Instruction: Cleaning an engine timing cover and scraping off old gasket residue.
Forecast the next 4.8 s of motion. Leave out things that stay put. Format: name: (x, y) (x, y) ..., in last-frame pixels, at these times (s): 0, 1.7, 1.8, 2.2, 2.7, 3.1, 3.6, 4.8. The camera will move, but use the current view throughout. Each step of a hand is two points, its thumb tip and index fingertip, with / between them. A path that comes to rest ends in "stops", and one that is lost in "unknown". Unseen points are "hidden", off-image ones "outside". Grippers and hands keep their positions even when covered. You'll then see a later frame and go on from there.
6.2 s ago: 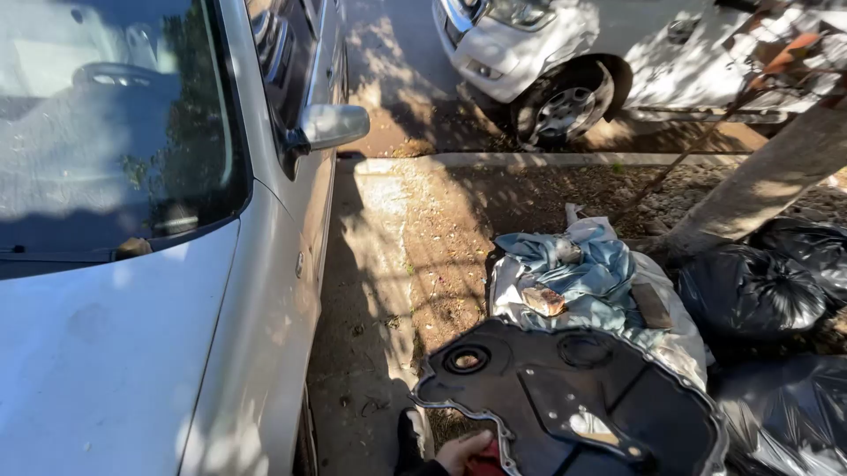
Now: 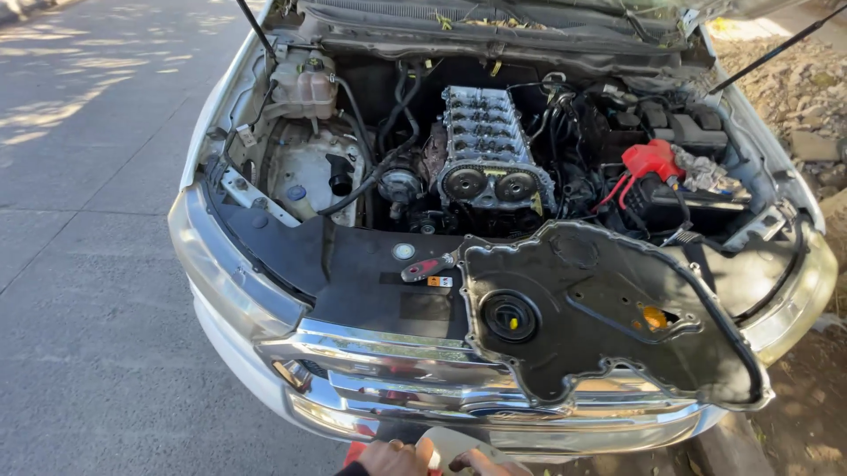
red rag: (360, 455) (398, 423) (395, 417) (347, 360) (387, 386) (398, 438) outside outside
translucent plastic jug: hidden (427, 429) (429, 432) (433, 454) (440, 473) outside outside outside
white screw cap: (426, 450) (388, 400) (387, 390) (368, 285) stops
left hand: (425, 457)/(417, 454) (403, 422)/(380, 406) (401, 419)/(379, 396) (372, 310)/(357, 278) (390, 418)/(392, 390) (397, 467)/(408, 419) outside outside

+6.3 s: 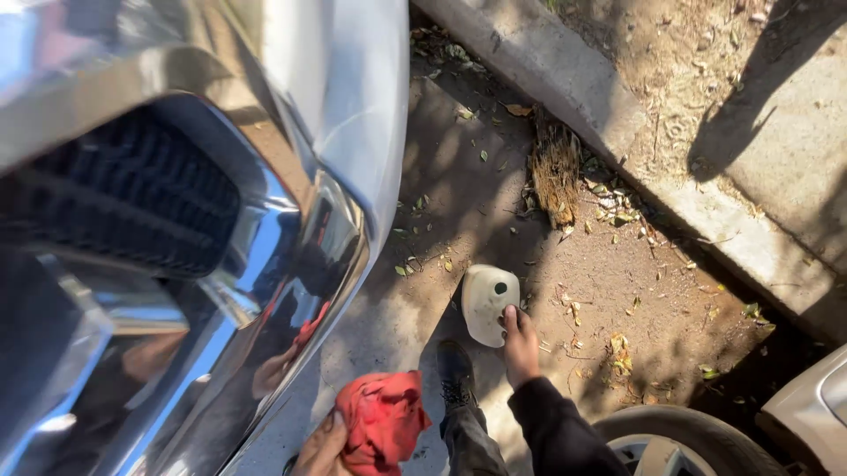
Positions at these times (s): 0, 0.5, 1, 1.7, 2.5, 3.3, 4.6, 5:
red rag: (381, 416) outside outside outside outside outside outside outside
translucent plastic jug: (490, 304) (498, 353) (498, 353) hidden hidden hidden hidden hidden
left hand: (350, 422)/(372, 401) outside outside outside outside outside outside outside

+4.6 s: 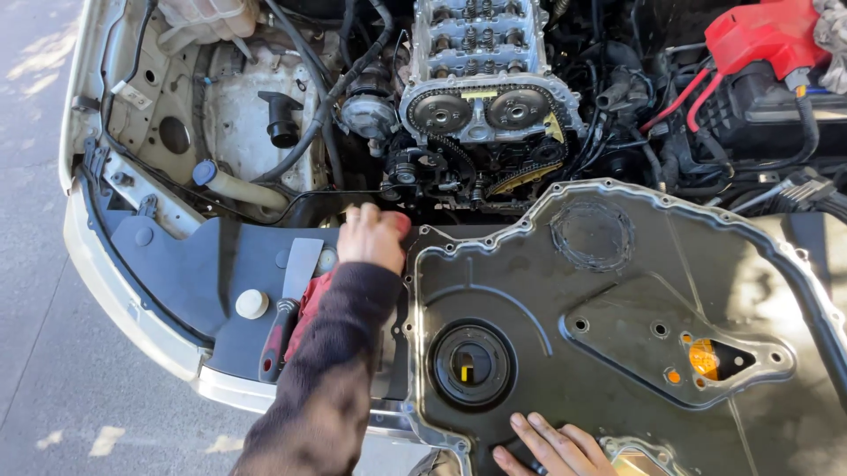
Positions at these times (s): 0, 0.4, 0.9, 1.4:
red rag: (394, 227) (411, 248) stops
left hand: (396, 233)/(396, 219) (421, 223)/(420, 226) stops
right hand: (505, 445)/(500, 433) (503, 445)/(517, 428) (498, 442)/(511, 427) (501, 442)/(499, 426)

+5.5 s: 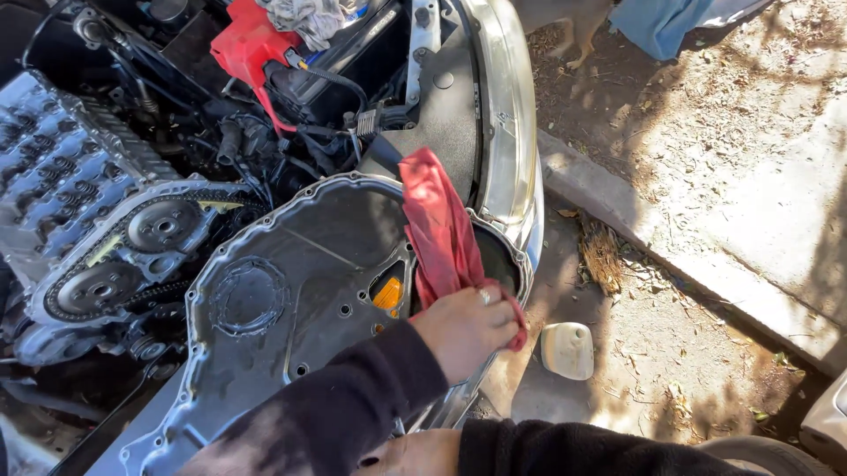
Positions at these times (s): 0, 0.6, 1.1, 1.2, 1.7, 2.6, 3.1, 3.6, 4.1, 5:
black metal timing cover: (324, 311) (341, 314) (327, 346) (328, 345) (330, 350) (305, 382) (311, 381) (313, 386) (360, 351) (351, 348)
red rag: (443, 245) (423, 282) (383, 316) (377, 322) (334, 411) (261, 421) (261, 423) (270, 424) (287, 435) (287, 435)
left hand: (496, 340)/(503, 333) (453, 384)/(463, 375) (410, 416)/(408, 404) (412, 422)/(408, 407) outside outside/(286, 474) outside outside outside outside
right hand: (386, 448)/(360, 449) outside (436, 452)/(428, 396) (445, 389)/(443, 356) (446, 375)/(444, 358) outside outside outside (444, 454)/(444, 474) (397, 440)/(404, 460)

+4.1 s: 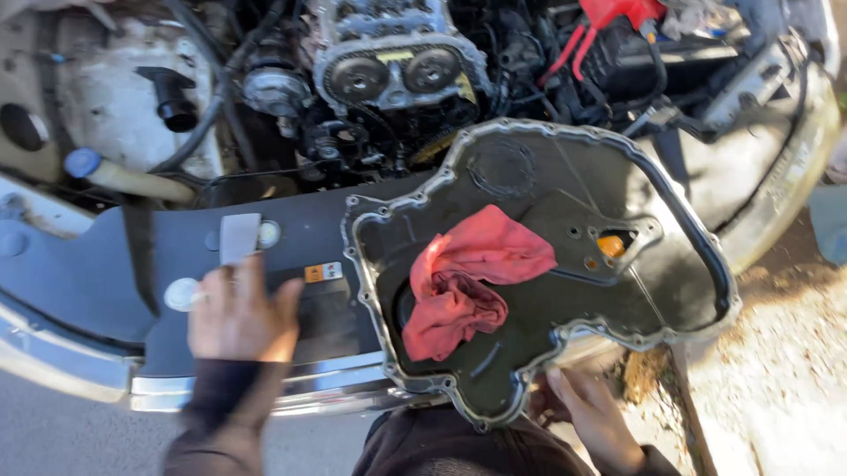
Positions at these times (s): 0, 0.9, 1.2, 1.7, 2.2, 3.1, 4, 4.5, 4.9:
black metal timing cover: (536, 258) (553, 246) (553, 251) (551, 248) (552, 248) (558, 245) (552, 241) (552, 233) (555, 243)
red and black handled scraper: (238, 251) (479, 424) (491, 404) (499, 393) (491, 373) (487, 385) (481, 382) (484, 376) (489, 378)
left hand: (299, 288)/(272, 262) (497, 475)/(500, 417) (511, 453)/(507, 394) (526, 443)/(512, 397) (520, 421)/(508, 400) (513, 424)/(499, 386) (508, 415)/(494, 379) (516, 424)/(499, 387) (513, 411)/(503, 374)
right hand: (556, 374)/(538, 390) (545, 334)/(540, 352) (543, 342)/(540, 357) (534, 333)/(530, 349) stops

